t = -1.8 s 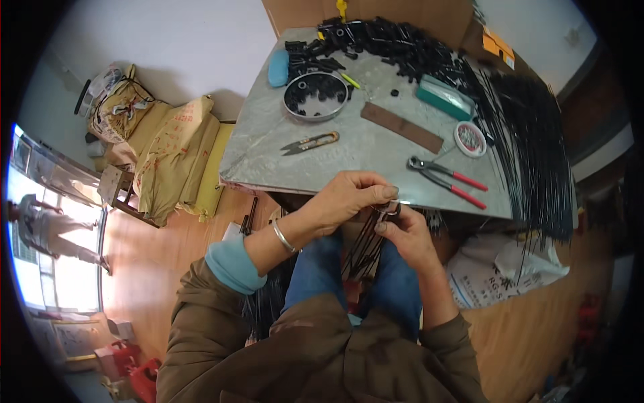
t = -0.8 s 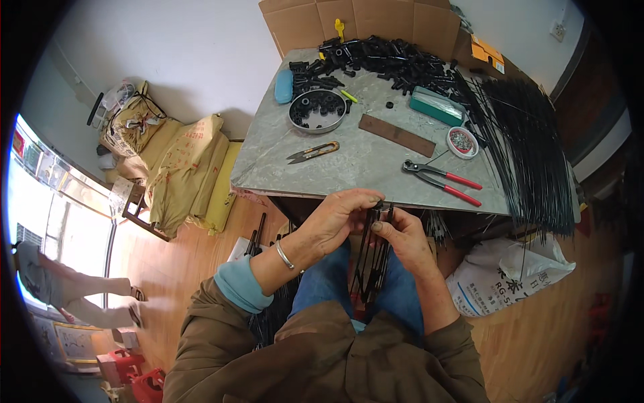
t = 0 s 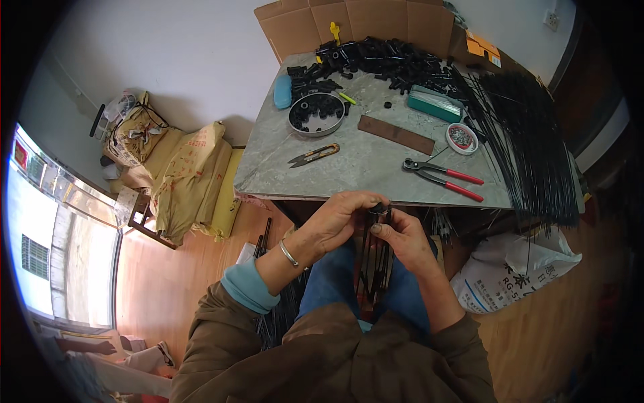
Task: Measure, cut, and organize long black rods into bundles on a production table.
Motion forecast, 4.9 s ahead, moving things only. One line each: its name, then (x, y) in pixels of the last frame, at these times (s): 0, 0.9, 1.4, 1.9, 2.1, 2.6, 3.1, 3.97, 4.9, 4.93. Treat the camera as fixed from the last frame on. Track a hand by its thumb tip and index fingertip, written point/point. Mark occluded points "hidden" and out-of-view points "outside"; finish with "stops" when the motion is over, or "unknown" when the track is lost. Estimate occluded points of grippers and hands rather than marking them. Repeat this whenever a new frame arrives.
left hand: (372, 200)/(384, 202) (372, 195)/(383, 202) (383, 208)/(386, 199) (386, 215)/(387, 201) (384, 222)/(388, 209) (388, 219)/(392, 208) (389, 219)/(386, 206) (386, 236)/(383, 227) (366, 214)/(377, 228) (363, 212)/(375, 228)
right hand: (374, 225)/(375, 228) (374, 223)/(374, 226) (379, 220)/(379, 223) (385, 225)/(383, 227) (386, 230)/(387, 234) (385, 241)/(391, 245) (380, 228)/(384, 235) (382, 236)/(383, 243) (389, 219)/(388, 238) (387, 220)/(388, 239)

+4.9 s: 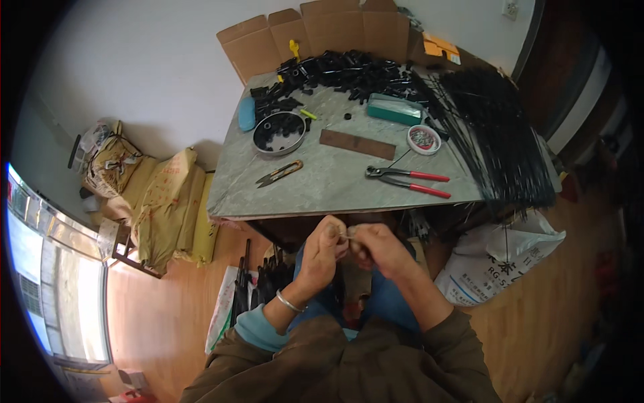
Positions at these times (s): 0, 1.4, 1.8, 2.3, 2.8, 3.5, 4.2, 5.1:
red-handled cutting pincers: (406, 179) (382, 234) (378, 276) (375, 289) (382, 258) (378, 277) (389, 257) (387, 284)
left hand: (330, 223)/(345, 237) (325, 212)/(351, 231) (325, 218)/(349, 239) (307, 212)/(336, 237) (323, 215)/(349, 239) (328, 217)/(352, 237) (332, 222)/(354, 244) (336, 230)/(358, 256)
right hand: (356, 228)/(358, 246) (412, 240)/(407, 226) (384, 293)/(378, 285) (382, 297)/(383, 296) (403, 267)/(402, 260) (381, 294)/(384, 283) (398, 279)/(399, 268) (386, 291)/(376, 295)

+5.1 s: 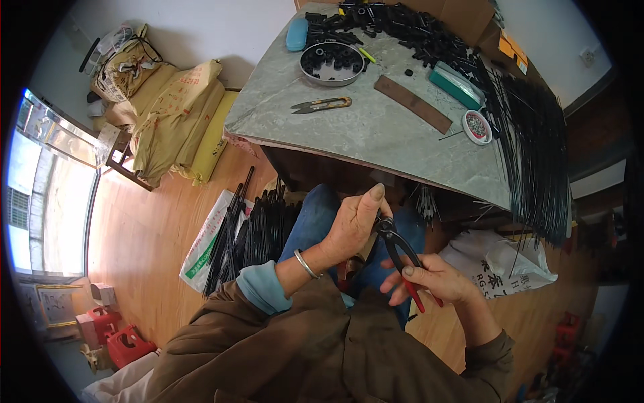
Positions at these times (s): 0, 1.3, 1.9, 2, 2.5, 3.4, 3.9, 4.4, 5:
black rod bundle with plastic hub: hidden hidden (362, 169) (364, 168) (363, 170) (366, 168) hidden hidden (400, 227)
red-handled cutting pincers: (406, 262) (400, 245) (455, 104) (455, 103) (461, 103) (463, 107) (436, 178) (438, 192) (443, 204)
left hand: (376, 187)/(386, 222) (380, 175)/(391, 217) (355, 140)/(379, 167) (356, 141)/(380, 168) (358, 141)/(381, 170) (358, 140)/(381, 168) (391, 166)/(414, 172) (402, 204)/(414, 191) (398, 202)/(418, 191)
right hand: (404, 270)/(388, 269) (397, 250)/(400, 255) (457, 110)/(463, 109) (455, 110)/(462, 108) (460, 110)/(468, 108) (462, 115)/(468, 113) (432, 171)/(423, 173) (427, 185)/(419, 181) (422, 193)/(422, 187)

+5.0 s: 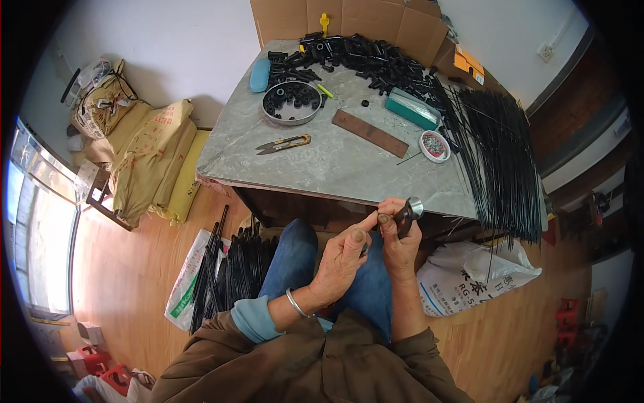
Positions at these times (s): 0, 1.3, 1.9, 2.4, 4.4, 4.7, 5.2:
black rod bundle with plastic hub: (363, 250) (338, 279) (329, 283) (323, 280) (200, 278) (214, 264) hidden
red-handled cutting pincers: (404, 224) (378, 226) (364, 245) (372, 276) (400, 187) stops
left hand: (357, 227)/(378, 215) (343, 209)/(365, 213) (334, 205)/(358, 220) (328, 196)/(353, 231) (178, 210)/(180, 213) (227, 258)/(217, 262) (255, 244)/(253, 244)
right hand: (382, 216)/(382, 211) (361, 225)/(357, 228) (345, 242)/(346, 235) (361, 281)/(354, 278) (416, 167)/(424, 164) (465, 153)/(472, 155) (481, 141)/(484, 143)

